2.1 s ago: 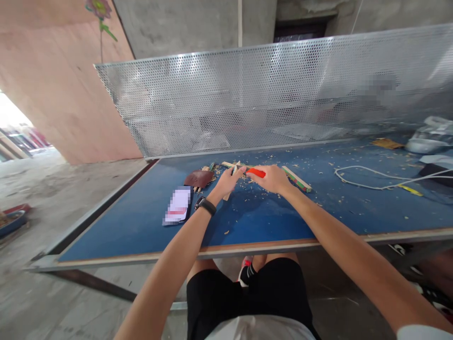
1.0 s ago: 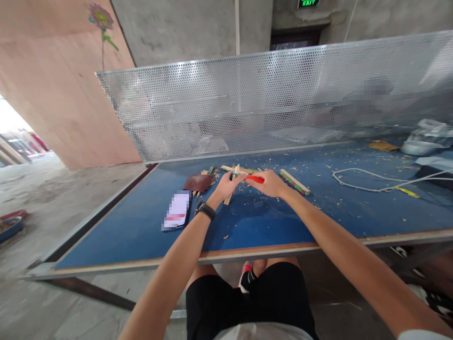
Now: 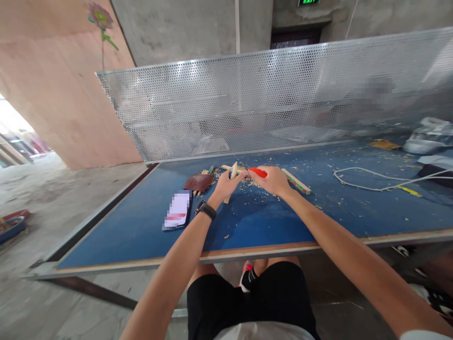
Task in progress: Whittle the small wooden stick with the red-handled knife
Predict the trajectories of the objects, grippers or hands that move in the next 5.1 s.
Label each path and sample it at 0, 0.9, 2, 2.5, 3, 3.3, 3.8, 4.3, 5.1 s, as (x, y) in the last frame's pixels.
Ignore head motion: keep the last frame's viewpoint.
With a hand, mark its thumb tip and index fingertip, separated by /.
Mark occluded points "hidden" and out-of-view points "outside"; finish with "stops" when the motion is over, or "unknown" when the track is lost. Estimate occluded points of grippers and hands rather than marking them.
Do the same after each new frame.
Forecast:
red-handled knife: (258, 172) (254, 181) (256, 175) (255, 180) (264, 171) (255, 177) (256, 178) (252, 176) (256, 178)
right hand: (249, 172)/(252, 177) (245, 184)/(247, 186) (247, 178)/(252, 181) (246, 183)/(248, 185) (255, 172)/(259, 176) (247, 181)/(250, 183) (246, 182)/(250, 184) (244, 179)/(248, 179) (247, 182)/(250, 185)

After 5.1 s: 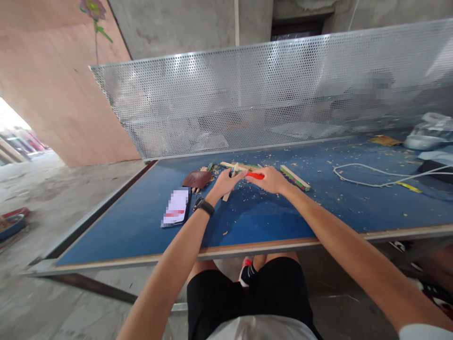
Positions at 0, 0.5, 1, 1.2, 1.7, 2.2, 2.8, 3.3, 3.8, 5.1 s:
right hand: (246, 179)/(249, 182) (246, 180)/(249, 183) (244, 178)/(249, 181) (244, 178)/(249, 179) (244, 173)/(249, 176) (245, 178)/(247, 180) (245, 179)/(249, 184) (242, 175)/(244, 173) (244, 179)/(247, 179) (244, 179)/(248, 182)

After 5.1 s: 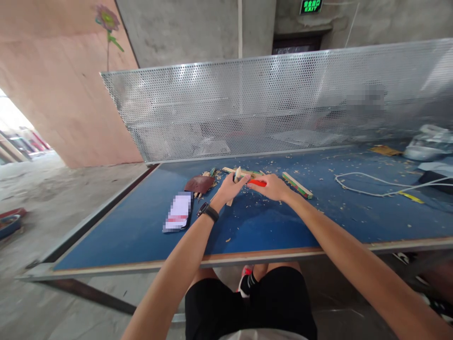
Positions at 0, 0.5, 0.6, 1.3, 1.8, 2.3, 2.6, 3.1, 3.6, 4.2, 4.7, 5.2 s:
red-handled knife: (257, 182) (257, 178) (257, 178) (258, 173) (259, 175) (262, 174) (258, 178) (258, 177) (265, 173) (256, 180) (250, 180) (255, 179)
left hand: (249, 176)/(243, 180) (248, 175)/(242, 182) (247, 175)/(241, 182) (231, 167)/(236, 176) (245, 176)/(242, 169) (244, 180)/(242, 179) (245, 180)/(244, 178) (244, 180)/(243, 180) (243, 180)/(242, 180) (243, 183)/(244, 181) (241, 184)/(239, 183) (242, 180)/(241, 180)
right hand: (247, 185)/(251, 188) (248, 179)/(253, 183) (247, 179)/(253, 182) (253, 177)/(256, 171) (252, 177)/(255, 175) (253, 174)/(256, 174) (250, 179)/(251, 180) (249, 180)/(251, 179) (257, 174)/(261, 176) (247, 181)/(250, 182) stops

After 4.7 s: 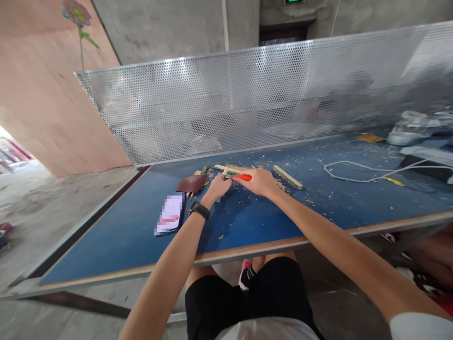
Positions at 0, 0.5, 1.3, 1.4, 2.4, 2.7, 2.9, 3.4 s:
left hand: (233, 181)/(231, 180) (234, 177)/(233, 177) (238, 172)/(232, 178) (238, 171)/(232, 178) (238, 174)/(230, 182) (237, 170)/(230, 180) (238, 171)/(230, 181) (242, 173)/(236, 182)

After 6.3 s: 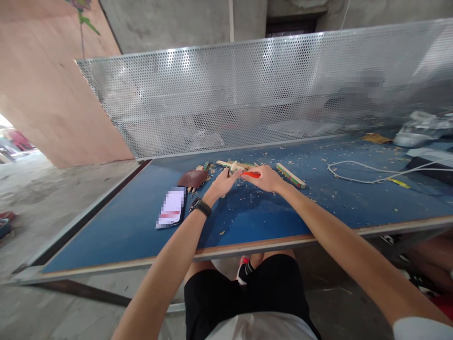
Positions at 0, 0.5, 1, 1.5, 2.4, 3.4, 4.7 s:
left hand: (242, 170)/(236, 177) (239, 166)/(234, 176) (242, 167)/(232, 168) (242, 165)/(232, 167) (236, 164)/(232, 166) (235, 160)/(232, 170) (241, 166)/(237, 173)
right hand: (241, 177)/(245, 182) (240, 174)/(244, 178) (241, 174)/(245, 177) (240, 172)/(246, 176) (245, 166)/(257, 175) (243, 168)/(256, 178) (241, 172)/(247, 177)

